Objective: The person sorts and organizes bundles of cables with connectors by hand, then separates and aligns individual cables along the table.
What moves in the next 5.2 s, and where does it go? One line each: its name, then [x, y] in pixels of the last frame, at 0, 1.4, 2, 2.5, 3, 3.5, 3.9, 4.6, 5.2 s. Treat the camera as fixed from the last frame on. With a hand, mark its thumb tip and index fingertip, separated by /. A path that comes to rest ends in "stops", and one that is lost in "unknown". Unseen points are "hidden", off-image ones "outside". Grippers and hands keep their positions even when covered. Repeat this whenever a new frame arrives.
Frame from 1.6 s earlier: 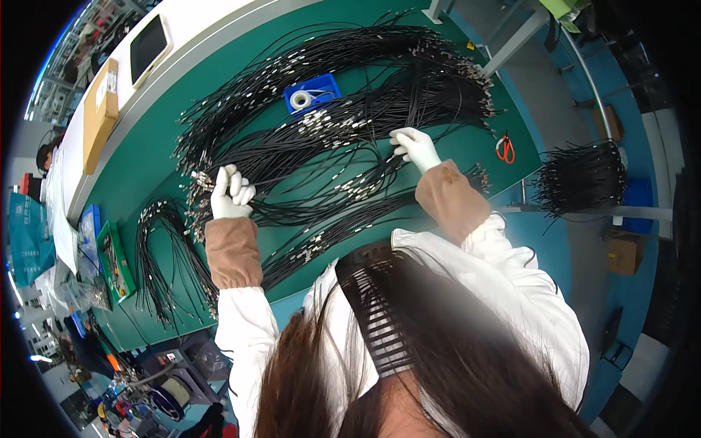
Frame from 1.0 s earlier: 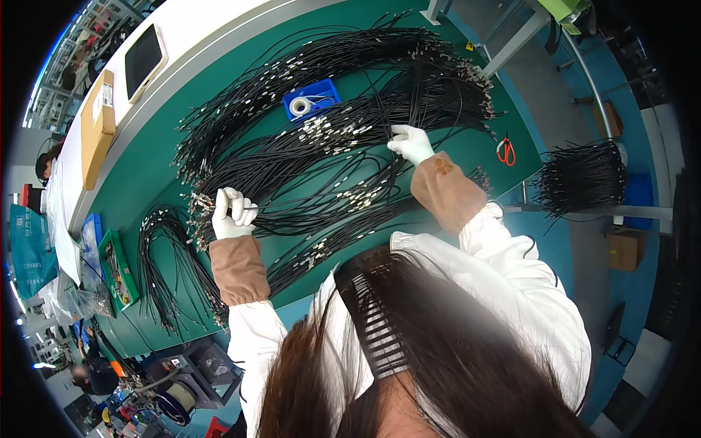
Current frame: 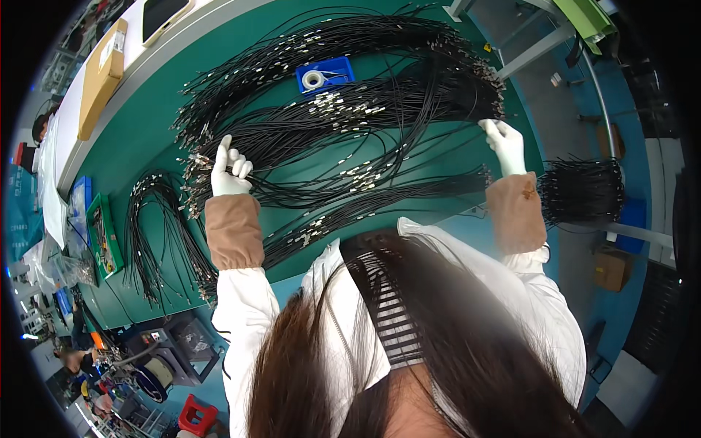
loose bunch of black cables with white labels: [350, 184] [360, 181] [365, 180] [367, 179] [359, 176] [366, 178] [355, 176] [331, 176] [344, 172]
single long black cable: [389, 160] [425, 178] [438, 167] [533, 154] [644, 108] [423, 116] [404, 192] hidden hidden
left hand: [218, 146]/[228, 137] [196, 164]/[204, 154] [218, 165]/[224, 159] [218, 165]/[224, 158] [216, 155]/[227, 147] [217, 154]/[227, 146] [218, 160]/[228, 153] [224, 163]/[235, 155] [218, 162]/[228, 153]
right hand: [487, 123]/[481, 125] [500, 149]/[494, 146] [520, 146]/[516, 142] [644, 148]/[642, 141] unknown

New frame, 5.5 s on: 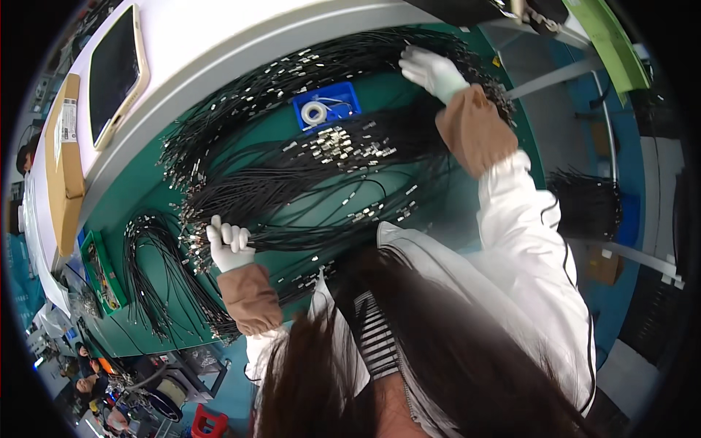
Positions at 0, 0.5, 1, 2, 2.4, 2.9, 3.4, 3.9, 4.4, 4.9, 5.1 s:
loose bunch of black cables with white labels: [364, 222] [377, 233] [382, 255] [376, 236] [376, 228] [377, 226] [381, 224] stops
few long black cables with white labels: hidden hidden hidden [376, 189] [379, 188] [393, 200] [425, 185] [429, 184] [446, 164] [460, 151] [463, 148]
left hand: [208, 225]/[218, 215] [197, 241]/[209, 234] [208, 251]/[225, 239] [237, 239]/[249, 222] [230, 247]/[234, 236] [248, 240]/[250, 234] [256, 237]/[259, 234] [269, 233]/[269, 227] [291, 230]/[288, 221] [306, 233]/[302, 225] [313, 234]/[309, 227]
right hand: [426, 54]/[416, 50] [458, 186]/[453, 178] [424, 180]/[419, 165] [485, 160]/[479, 156] [521, 147]/[510, 141] [548, 137]/[538, 129] [585, 126]/[576, 115] [620, 125]/[603, 107] [648, 119]/[637, 97] [642, 108]/[630, 89] [627, 108]/[620, 95]

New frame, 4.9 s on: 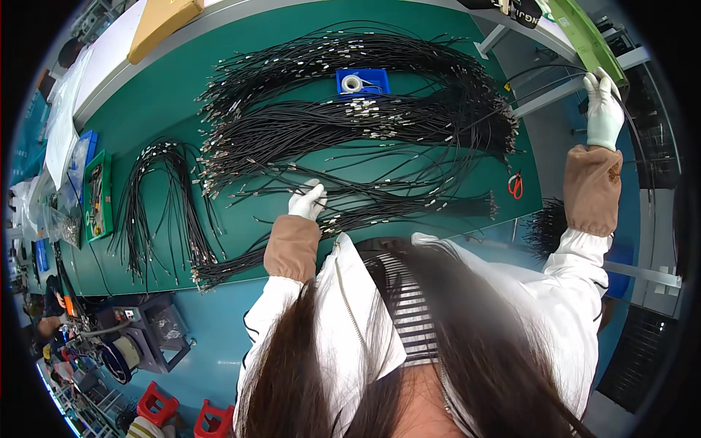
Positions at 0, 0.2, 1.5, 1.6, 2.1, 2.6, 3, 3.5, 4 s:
few long black cables with white labels: [466, 123] [468, 127] hidden hidden hidden [510, 107] [474, 204] [381, 159] [381, 175]
left hand: [317, 186]/[315, 181] [324, 188]/[321, 183] [311, 193]/[314, 192] [310, 196]/[313, 198] [336, 166]/[372, 187] [360, 146]/[367, 146] [380, 189]/[385, 196] [217, 109]/[228, 104] [222, 119]/[241, 116]

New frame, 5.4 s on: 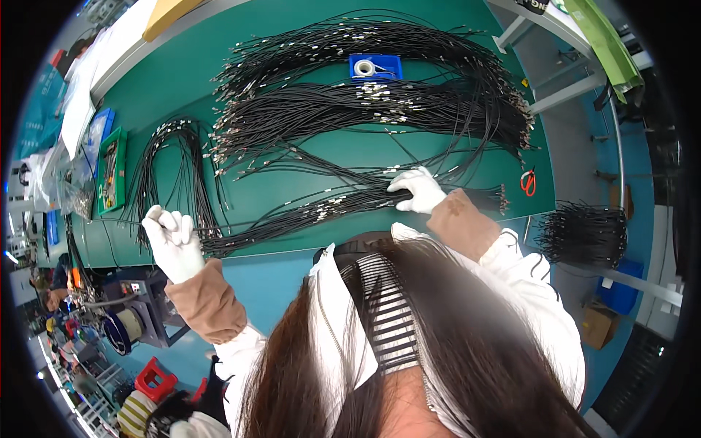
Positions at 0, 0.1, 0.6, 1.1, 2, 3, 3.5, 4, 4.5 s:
loose bunch of black cables with white labels: [392, 175] [392, 175] [392, 175] [392, 175] [392, 175] [392, 175] [392, 175] [392, 175] [424, 172]
single short black cable: [287, 204] [285, 204] [289, 204] [372, 182] [201, 270] [154, 162] [169, 159] hidden hidden
single thin black cable: hidden hidden hidden hidden hidden hidden [395, 204] [409, 208] hidden
left hand: [145, 219]/[158, 207] [142, 220]/[154, 206] [165, 186]/[176, 177] [362, 196]/[357, 188] [152, 247]/[163, 247] [196, 213]/[201, 212] [321, 202]/[319, 201] [367, 215]/[368, 212] [378, 195]/[381, 193]
right hand: [402, 206]/[394, 190] [393, 208]/[389, 196] [401, 196]/[398, 189] [378, 190]/[377, 185] [242, 181]/[251, 191] [263, 101]/[263, 105] [449, 226]/[445, 223] [486, 169]/[492, 169] [458, 141]/[459, 141]

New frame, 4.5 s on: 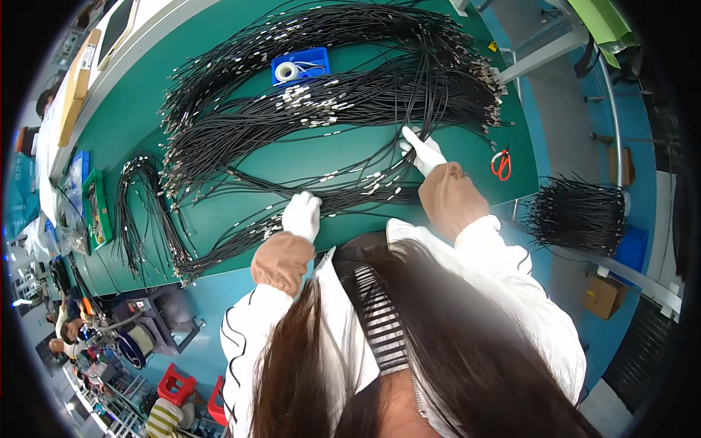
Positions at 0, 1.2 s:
loose bunch of black cables with white labels: [359, 178] [387, 162]
left hand: [318, 206]/[319, 204] [299, 192]/[328, 188]
right hand: [406, 131]/[408, 129] [421, 99]/[415, 101]

